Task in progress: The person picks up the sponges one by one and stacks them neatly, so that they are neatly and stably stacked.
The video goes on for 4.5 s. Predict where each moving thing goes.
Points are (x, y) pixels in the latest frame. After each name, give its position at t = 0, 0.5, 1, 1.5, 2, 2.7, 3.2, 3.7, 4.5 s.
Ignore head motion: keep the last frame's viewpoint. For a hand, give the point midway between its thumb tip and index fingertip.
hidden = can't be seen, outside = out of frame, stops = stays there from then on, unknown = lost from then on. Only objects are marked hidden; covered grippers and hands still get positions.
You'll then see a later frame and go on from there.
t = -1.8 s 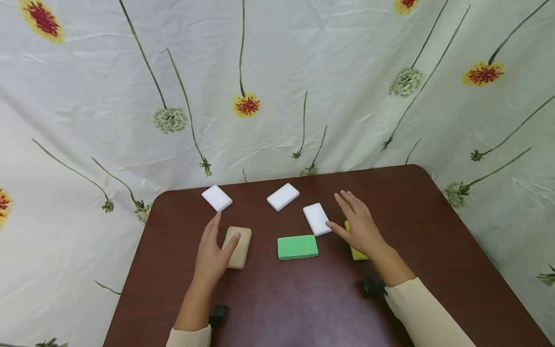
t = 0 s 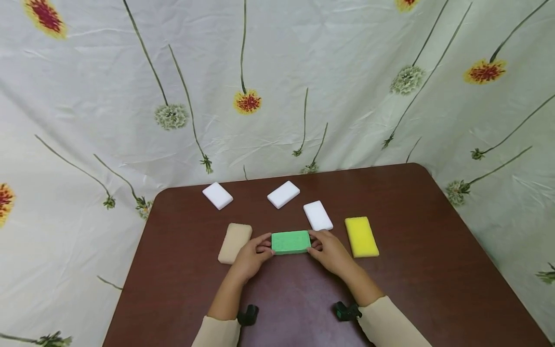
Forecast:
right hand: (296, 239) (295, 238) (298, 232) (307, 222) (312, 222) stops

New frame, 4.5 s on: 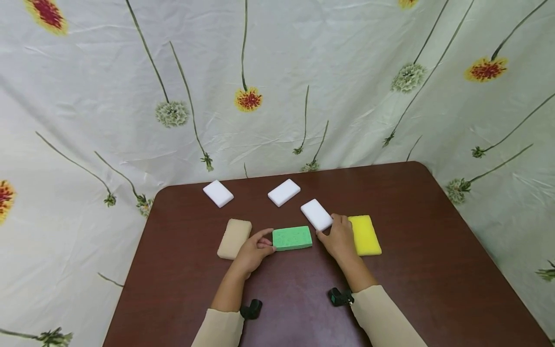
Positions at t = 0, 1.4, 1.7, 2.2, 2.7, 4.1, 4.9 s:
white sponge: (317, 215) (302, 223) (297, 229) (293, 235) stops
right hand: (313, 223) (304, 227) (301, 229) (295, 232) stops

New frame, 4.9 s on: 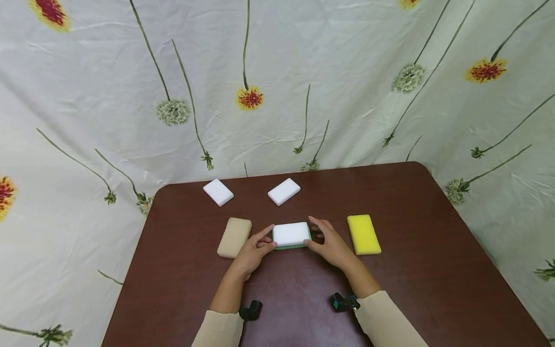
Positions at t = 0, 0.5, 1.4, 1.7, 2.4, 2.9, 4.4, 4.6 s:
yellow sponge: (364, 234) (364, 234) (364, 234) (362, 233) (362, 234) (353, 231) (343, 228) (340, 225)
right hand: (296, 229) (309, 220) (335, 223) (341, 227) (355, 230) (344, 227) (340, 235) (338, 232)

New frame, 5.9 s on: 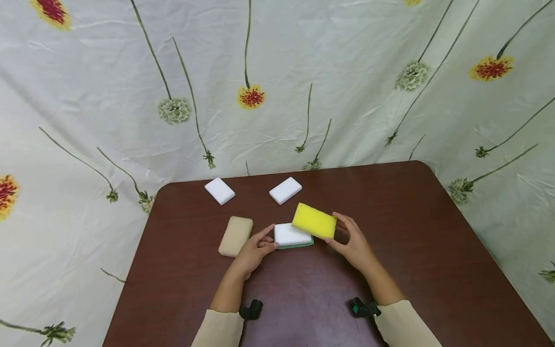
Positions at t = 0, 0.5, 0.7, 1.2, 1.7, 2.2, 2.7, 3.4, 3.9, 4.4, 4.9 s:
yellow sponge: (314, 222) (302, 226) (298, 228) (293, 230) (293, 231) (292, 230) (296, 230) stops
left hand: (266, 233) (266, 233) (266, 233) (266, 234) (265, 233) (263, 229) (267, 228) (268, 227) (260, 209) (260, 201) (260, 196)
right hand: (318, 226) (306, 227) (303, 228) (297, 228) (296, 227) (298, 226) stops

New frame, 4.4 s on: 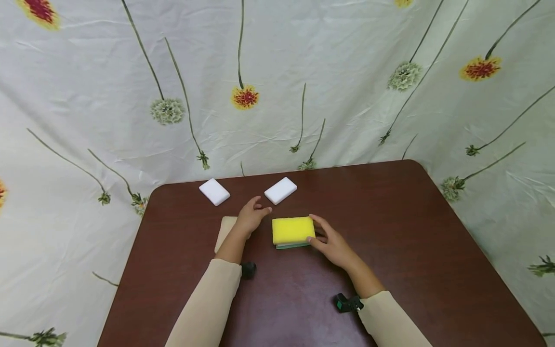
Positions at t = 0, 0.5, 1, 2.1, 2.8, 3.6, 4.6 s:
white sponge: (280, 191) (280, 191) (283, 190) (284, 192) (279, 188) (283, 197) (289, 220)
left hand: (255, 201) (255, 197) (261, 197) (262, 196) (256, 193) (257, 198) (263, 220)

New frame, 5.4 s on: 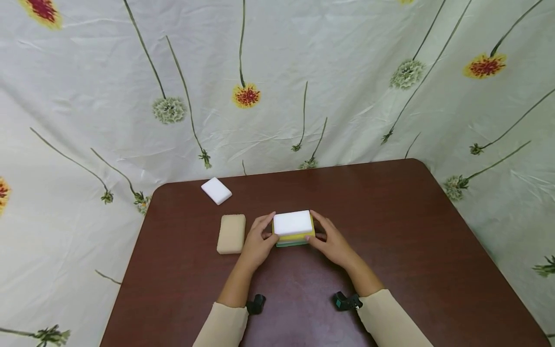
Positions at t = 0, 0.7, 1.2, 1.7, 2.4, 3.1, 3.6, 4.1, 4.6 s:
left hand: (265, 222) (266, 223) (266, 224) (245, 222) (217, 233) (220, 239) stops

